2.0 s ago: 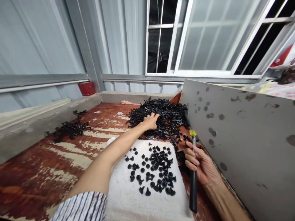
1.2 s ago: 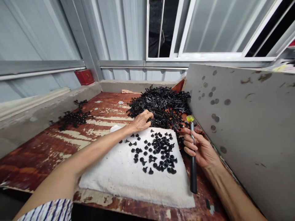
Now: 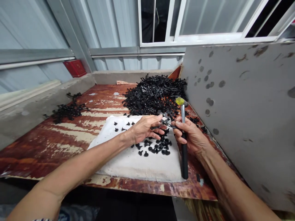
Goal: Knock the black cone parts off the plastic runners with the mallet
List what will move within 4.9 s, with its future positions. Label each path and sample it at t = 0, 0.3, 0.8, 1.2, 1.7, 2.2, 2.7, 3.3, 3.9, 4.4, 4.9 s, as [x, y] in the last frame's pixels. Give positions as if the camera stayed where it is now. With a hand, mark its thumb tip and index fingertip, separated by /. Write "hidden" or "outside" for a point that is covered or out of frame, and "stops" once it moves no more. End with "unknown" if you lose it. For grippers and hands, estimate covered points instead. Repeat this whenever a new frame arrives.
yellow-tipped mallet with black handle: [184, 134] [182, 139] [177, 142] [174, 142] [174, 142] [173, 142] [174, 141] stops
black plastic lattice runner: [165, 123] [165, 125] [127, 144] [120, 153] [125, 157] [124, 158] [128, 163] [129, 158] [130, 162] [132, 160] [137, 170]
left hand: [164, 116]/[164, 122] [164, 117]/[162, 125] [134, 135]/[130, 140] [128, 144]/[125, 151] [132, 148]/[126, 158] [132, 152]/[123, 159] [136, 157]/[129, 166] [136, 151]/[132, 159] [137, 156]/[133, 164] [139, 156]/[136, 163] [145, 166]/[145, 172]
right hand: [174, 124]/[178, 121] [171, 128]/[175, 126] [169, 130]/[171, 130] [165, 131]/[169, 131] [166, 131]/[168, 130] [166, 131]/[168, 130] [167, 131]/[169, 130] stops

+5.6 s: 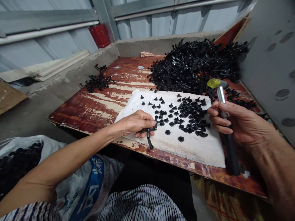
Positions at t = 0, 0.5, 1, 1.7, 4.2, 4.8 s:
yellow-tipped mallet with black handle: [225, 122] [225, 122] [225, 121] [225, 121] [182, 130] [186, 138]
black plastic lattice runner: [149, 130] [150, 129] [150, 129] [150, 129] [147, 128] [160, 133]
left hand: [157, 124]/[153, 128] [157, 123]/[154, 127] [157, 122]/[154, 127] [157, 122]/[154, 127] [156, 125]/[149, 128] [159, 124]/[156, 119]
right hand: [219, 105]/[217, 109] [218, 106]/[215, 108] [216, 105]/[215, 107] [218, 105]/[215, 108] [185, 137]/[173, 119] [170, 128]/[177, 131]

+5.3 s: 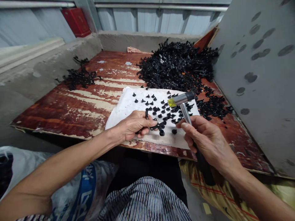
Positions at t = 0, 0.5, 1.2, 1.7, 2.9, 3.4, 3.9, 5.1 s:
yellow-tipped mallet with black handle: [193, 134] [198, 141] [199, 141] [198, 143] [202, 145] [216, 142] [213, 148] [214, 150]
black plastic lattice runner: [153, 125] [155, 125] [156, 125] [156, 124] [156, 125] [158, 127] [170, 143] [168, 139]
left hand: [157, 123]/[153, 122] [156, 123]/[154, 123] [157, 123]/[154, 122] [159, 124]/[155, 119] [157, 124]/[155, 122] [162, 121]/[159, 122] [176, 135]/[168, 141] [174, 133]/[165, 137]
right hand: [180, 123]/[181, 127] [188, 128]/[187, 133] [188, 129]/[186, 133] [188, 134]/[182, 124] [194, 142]/[188, 117] [204, 135]/[199, 116] [203, 134]/[199, 119] [205, 138]/[199, 120]

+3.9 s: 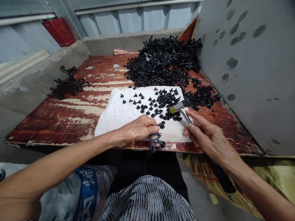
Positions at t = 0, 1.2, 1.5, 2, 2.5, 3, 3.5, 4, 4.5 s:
yellow-tipped mallet with black handle: [199, 138] [198, 139] [192, 138] [204, 144] [180, 144] [176, 142] [188, 136] stops
black plastic lattice runner: [155, 138] [154, 135] [154, 136] [153, 136] [157, 149] [153, 131] [145, 123] [145, 123] [142, 122]
left hand: [161, 130]/[153, 136] [160, 129]/[151, 134] [159, 129]/[151, 135] [159, 129]/[150, 134] [164, 134]/[156, 140] [153, 127]/[149, 136] [147, 120]/[143, 125] stops
right hand: [187, 125]/[185, 111] [189, 129]/[183, 113] [192, 139]/[178, 117] [192, 141]/[182, 117] [168, 135]/[169, 137] [164, 131]/[166, 137] [176, 124]/[179, 131] [177, 124]/[179, 131] [177, 125]/[176, 130]

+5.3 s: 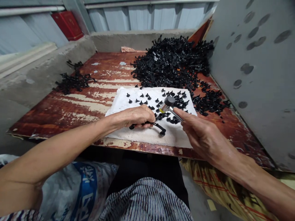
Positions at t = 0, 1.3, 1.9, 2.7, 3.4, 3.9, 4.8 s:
yellow-tipped mallet with black handle: [188, 126] [197, 128] [199, 127] [188, 136] [174, 139] [168, 141] [176, 138]
black plastic lattice runner: hidden hidden [152, 84] [159, 124] [147, 125] [145, 124] [141, 118]
right hand: [184, 125]/[172, 109] [192, 115]/[188, 111] [194, 114]/[189, 116] [175, 121]/[180, 125] [161, 127]/[165, 131] [156, 129]/[160, 133] [166, 122]/[164, 126]

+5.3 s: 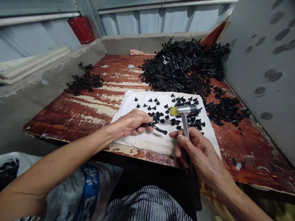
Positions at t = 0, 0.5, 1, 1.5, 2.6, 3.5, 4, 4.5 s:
yellow-tipped mallet with black handle: [189, 150] [191, 139] [184, 130] [179, 129] [182, 142] [190, 147] [191, 147] [196, 141]
black plastic lattice runner: [150, 125] [149, 124] [149, 125] [149, 125] [160, 133] [153, 121] stops
left hand: [153, 120]/[152, 123] [152, 120]/[150, 122] [152, 120]/[150, 123] [151, 120]/[148, 124] [160, 129]/[157, 127] [160, 116]/[156, 117] stops
right hand: [178, 132]/[175, 135] [181, 131]/[174, 116] [183, 128]/[168, 112] [179, 129]/[166, 114] [167, 126]/[172, 132] [180, 128]/[182, 135] [181, 129]/[182, 134] [188, 133]/[181, 114]

